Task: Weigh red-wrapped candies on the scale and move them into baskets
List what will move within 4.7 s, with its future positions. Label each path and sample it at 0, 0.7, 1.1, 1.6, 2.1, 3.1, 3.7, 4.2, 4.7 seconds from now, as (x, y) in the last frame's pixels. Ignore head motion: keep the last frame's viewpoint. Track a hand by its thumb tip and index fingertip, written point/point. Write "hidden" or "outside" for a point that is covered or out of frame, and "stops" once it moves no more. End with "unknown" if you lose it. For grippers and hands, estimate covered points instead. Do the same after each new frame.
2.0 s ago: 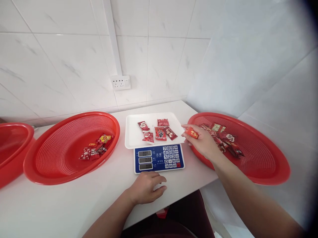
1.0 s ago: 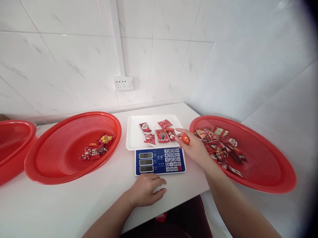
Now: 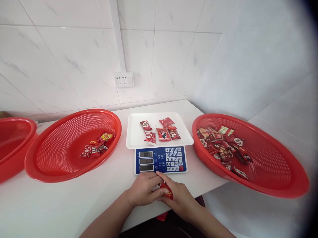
small red candy with gold print: (167, 191) (172, 186) (175, 184) (176, 185) (176, 186) (175, 186) (175, 187) (173, 191) (172, 190)
dark red candy with white logo: (146, 125) (146, 125) (146, 125) (146, 125) (148, 124) (153, 123) stops
red plastic basket: (13, 147) (13, 147) (13, 147) (13, 147) (13, 147) (13, 147) (13, 147) (13, 147) (20, 165)
left hand: (168, 192)/(164, 189) (165, 185)/(162, 188) (154, 154)/(155, 150) (157, 136)/(158, 127) (165, 126)/(167, 122) (181, 136)/(176, 125) (163, 146)/(161, 137) (166, 186)/(170, 179) (94, 150)/(81, 139)
right hand: (160, 197)/(155, 172) (167, 187)/(161, 175) (171, 185)/(163, 176) (173, 186)/(165, 178) (172, 187)/(165, 179) (172, 188)/(164, 180) (171, 189)/(164, 181) (168, 194)/(163, 177) (168, 193)/(163, 179)

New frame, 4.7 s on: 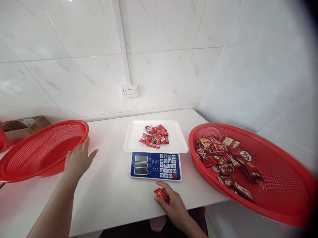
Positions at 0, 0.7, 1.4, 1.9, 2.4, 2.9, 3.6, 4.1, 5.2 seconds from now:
dark red candy with white logo: (150, 129) (150, 129) (150, 129) (150, 129) (150, 129) (148, 128) (156, 131) (148, 134) (143, 128)
red and white candy packet: (145, 139) (145, 139) hidden hidden (106, 134) stops
square red candy with black character: (155, 141) (155, 141) (156, 143) (157, 143) (132, 144) (105, 146) stops
pinkish red candy packet: (161, 130) (161, 130) (161, 130) (161, 130) (161, 130) (163, 130) (158, 127) (147, 129) (145, 128)
maroon candy packet with picture: (164, 139) (164, 139) (164, 139) (164, 139) (164, 139) (165, 138) (154, 136) (144, 139) (138, 138)
red plastic basket: (46, 151) (68, 146) (77, 145) stops
left hand: (97, 148)/(89, 138) (107, 146)/(102, 137) (160, 137)/(156, 132) (163, 141)/(157, 136) (112, 123)/(106, 124) (170, 141)/(167, 128) (156, 131)/(160, 127) (150, 134)/(148, 131) (143, 133)/(143, 130)

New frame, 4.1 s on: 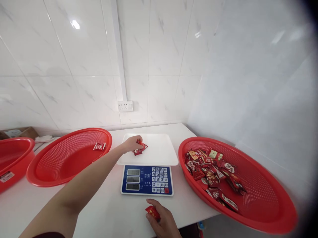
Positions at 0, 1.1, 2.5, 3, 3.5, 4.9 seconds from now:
small red candy with gold print: (153, 212) (152, 213) (146, 144) stops
dark red candy with white logo: (141, 146) (137, 141) hidden hidden (87, 154) (87, 154)
maroon candy with gold lettering: hidden hidden hidden hidden (222, 150) (159, 147)
left hand: (143, 147)/(142, 144) (137, 145)/(137, 142) unknown
right hand: (147, 214)/(146, 201) (147, 214)/(144, 204) (215, 188)/(204, 171) (217, 161)/(222, 162) (214, 147)/(215, 148) (213, 185)/(205, 171)

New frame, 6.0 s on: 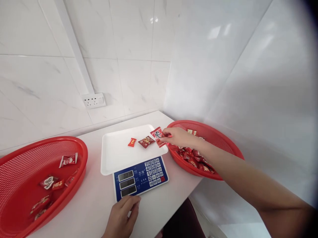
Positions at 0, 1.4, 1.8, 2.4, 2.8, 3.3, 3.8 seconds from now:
red candy with black and white lettering: (158, 134) (131, 150) stops
crimson candy with white label: hidden hidden hidden hidden (182, 134) (152, 136) (138, 143)
right hand: (160, 139)/(166, 141) (190, 148)/(186, 146) (193, 151)/(192, 151) (196, 158)/(188, 153) (179, 142)/(177, 138) (149, 140)/(149, 138) (147, 141)/(139, 139)

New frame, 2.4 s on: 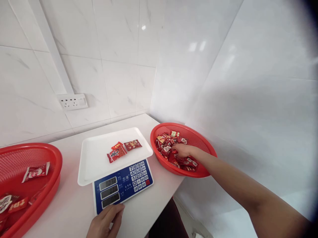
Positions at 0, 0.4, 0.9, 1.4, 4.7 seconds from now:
crimson candy with white label: hidden (166, 136) (137, 139) (123, 145) (123, 145)
right hand: (179, 159)/(173, 155) (163, 144)/(162, 140) (134, 144)/(134, 141) (133, 145)/(124, 142) (172, 135)/(172, 136)

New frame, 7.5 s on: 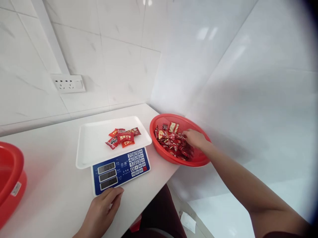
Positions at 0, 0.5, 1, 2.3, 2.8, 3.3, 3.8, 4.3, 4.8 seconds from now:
red plastic basket with sticker: (9, 182) (9, 182) (9, 182) (9, 182) (9, 182) (9, 182) outside outside outside
crimson candy with white label: (121, 131) (121, 131) (121, 131) (121, 131) (121, 131) (121, 131) (121, 131) (112, 132) (101, 133)
small orange candy: hidden hidden hidden (132, 141) (118, 150) stops
left hand: (119, 195)/(123, 192) (120, 195)/(123, 192) (120, 195)/(122, 191) (118, 197)/(124, 195) (119, 199)/(126, 197) (118, 197)/(124, 194) (19, 187)/(1, 188) (124, 154)/(122, 136) (133, 139)/(130, 132)
right hand: (185, 139)/(181, 138) (183, 147)/(180, 147) (177, 158)/(170, 153) (131, 142)/(128, 141) (155, 169)/(157, 176) (152, 165)/(153, 172) (152, 168)/(152, 174) (152, 170)/(151, 174) (152, 171)/(151, 176)

